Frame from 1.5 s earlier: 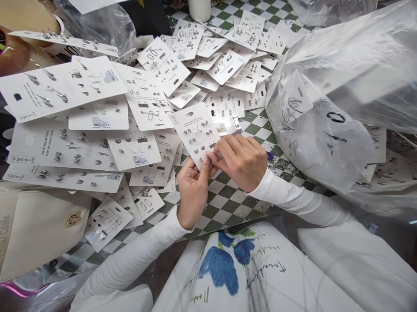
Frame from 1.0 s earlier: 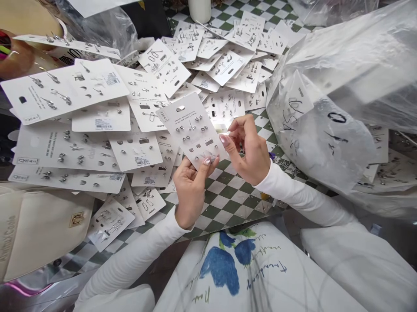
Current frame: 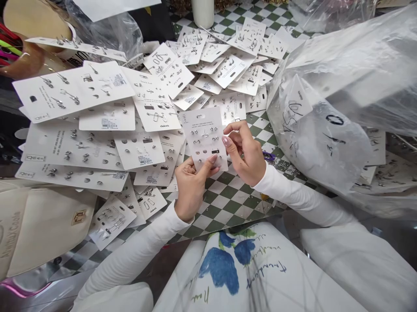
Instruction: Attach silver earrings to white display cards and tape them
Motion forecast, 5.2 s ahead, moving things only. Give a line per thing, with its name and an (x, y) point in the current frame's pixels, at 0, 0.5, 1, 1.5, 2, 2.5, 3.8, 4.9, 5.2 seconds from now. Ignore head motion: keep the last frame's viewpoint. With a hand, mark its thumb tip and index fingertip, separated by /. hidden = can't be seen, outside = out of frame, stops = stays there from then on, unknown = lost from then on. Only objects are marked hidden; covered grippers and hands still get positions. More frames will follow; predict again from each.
white display card with silver stud earrings: (205, 140) (204, 138) (207, 139) (207, 140) (205, 141) (204, 142) (188, 124) stops
left hand: (217, 154)/(215, 155) (219, 157)/(215, 154) (219, 156)/(217, 154) (212, 153)/(215, 154) (215, 153)/(216, 156) (215, 153)/(214, 150) (201, 142)/(199, 135) (203, 141)/(199, 139) (203, 141)/(199, 133)
right hand: (223, 139)/(225, 137) (224, 136)/(226, 138) (225, 135)/(226, 137) (225, 136)/(225, 136) (224, 135)/(224, 138) (224, 132)/(224, 136) (239, 116)/(242, 123) (245, 119)/(244, 101) (245, 119)/(245, 101)

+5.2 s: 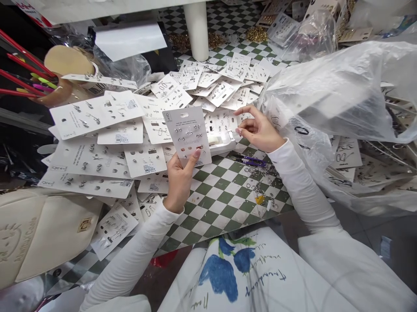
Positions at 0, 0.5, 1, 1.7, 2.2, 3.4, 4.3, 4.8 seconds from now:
white display card with silver stud earrings: (188, 137) (188, 136) (190, 136) (193, 138) (192, 138) (214, 163) (218, 174) (217, 178)
left hand: (200, 150)/(197, 144) (199, 150)/(198, 146) (201, 150)/(198, 144) (202, 151)/(199, 145) (202, 151)/(199, 144) (220, 163)/(217, 168) (227, 173)/(226, 167) (229, 177)/(226, 173)
right hand: (236, 131)/(235, 116) (236, 128)/(243, 119) (237, 130)/(247, 120) (238, 130)/(248, 119) (235, 137)/(244, 125) (216, 147)/(228, 106) (222, 159)/(227, 148) (222, 165)/(224, 158)

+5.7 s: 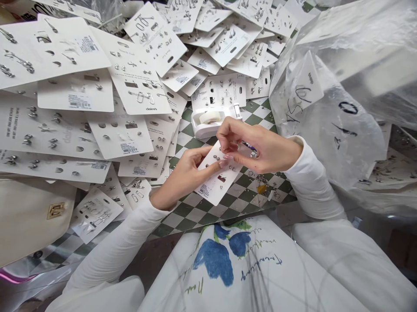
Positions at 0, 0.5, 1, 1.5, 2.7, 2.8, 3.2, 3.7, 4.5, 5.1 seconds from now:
white display card with silver stud earrings: (218, 171) (219, 165) (218, 165) (220, 166) (218, 160) (218, 160) (222, 161) (221, 169) stops
left hand: (234, 165)/(227, 168) (232, 158)/(230, 159) (232, 158)/(225, 164) (232, 158)/(227, 163) (227, 156)/(215, 168) (226, 155)/(215, 168) (229, 157)/(225, 161) (236, 169)/(232, 161) (236, 168)/(229, 167) (233, 161)/(225, 167)
right hand: (231, 156)/(227, 151) (229, 148)/(225, 145) (236, 156)/(225, 146) (238, 155)/(226, 146) (230, 153)/(232, 132) (229, 152)/(232, 132) (230, 143)/(247, 122) (228, 153)/(235, 146) (229, 155)/(231, 152) (227, 157)/(229, 151)

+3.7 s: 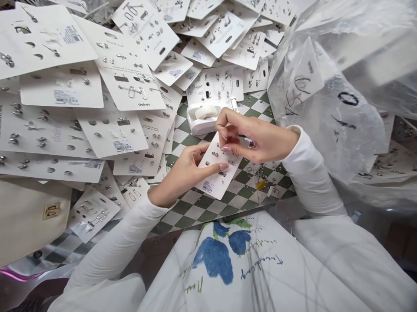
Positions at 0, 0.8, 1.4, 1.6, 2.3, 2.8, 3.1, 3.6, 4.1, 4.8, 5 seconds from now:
left hand: (233, 165)/(229, 157) (234, 164)/(227, 163) (230, 157)/(222, 164) (230, 156)/(220, 164) (232, 157)/(226, 162) (227, 155)/(222, 161) (224, 155)/(220, 160) (225, 153)/(222, 158) (227, 154)/(215, 164) (227, 157)/(220, 164) (228, 157)/(224, 162)
right hand: (225, 149)/(232, 141) (226, 150)/(228, 147) (224, 153)/(225, 147) (227, 155)/(230, 146) (232, 152)/(236, 142) (231, 153)/(236, 136) (226, 149)/(234, 129) (225, 151)/(234, 130) (227, 148)/(228, 132) (228, 148)/(222, 139) (228, 148)/(223, 136)

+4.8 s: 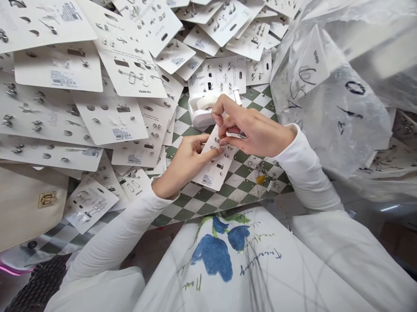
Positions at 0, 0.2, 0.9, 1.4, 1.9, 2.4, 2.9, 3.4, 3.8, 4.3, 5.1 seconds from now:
white display card with silver stud earrings: (216, 158) (216, 158) (216, 149) (215, 150) (215, 151) (215, 153) (216, 154) (216, 153) (217, 153) (223, 156) (221, 157)
left hand: (228, 148)/(222, 156) (229, 148)/(225, 154) (230, 142)/(225, 142) (231, 143)/(224, 146) (230, 142)/(224, 145) (229, 146)/(224, 149) (229, 148)/(222, 151) (230, 147)/(225, 146) (231, 146)/(228, 143) (237, 159)/(233, 146) (235, 155)/(227, 161)
right hand: (229, 140)/(224, 128) (229, 140)/(225, 126) (218, 138)/(226, 137) (222, 137)/(226, 140) (224, 137)/(230, 139) (224, 138)/(228, 141) (223, 139)/(229, 141) (227, 138)/(231, 139) (223, 137)/(228, 121) (226, 144)/(244, 142) (226, 147)/(236, 148)

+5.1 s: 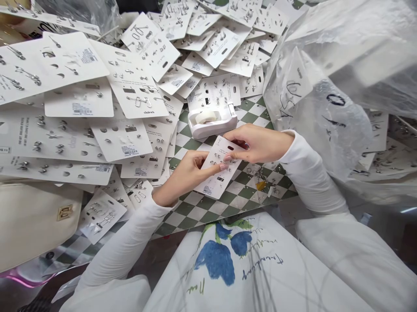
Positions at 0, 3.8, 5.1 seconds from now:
white display card with silver stud earrings: (219, 167) outside outside
left hand: (232, 165)/(226, 170) (230, 174)/(235, 155) (245, 173)/(236, 141)

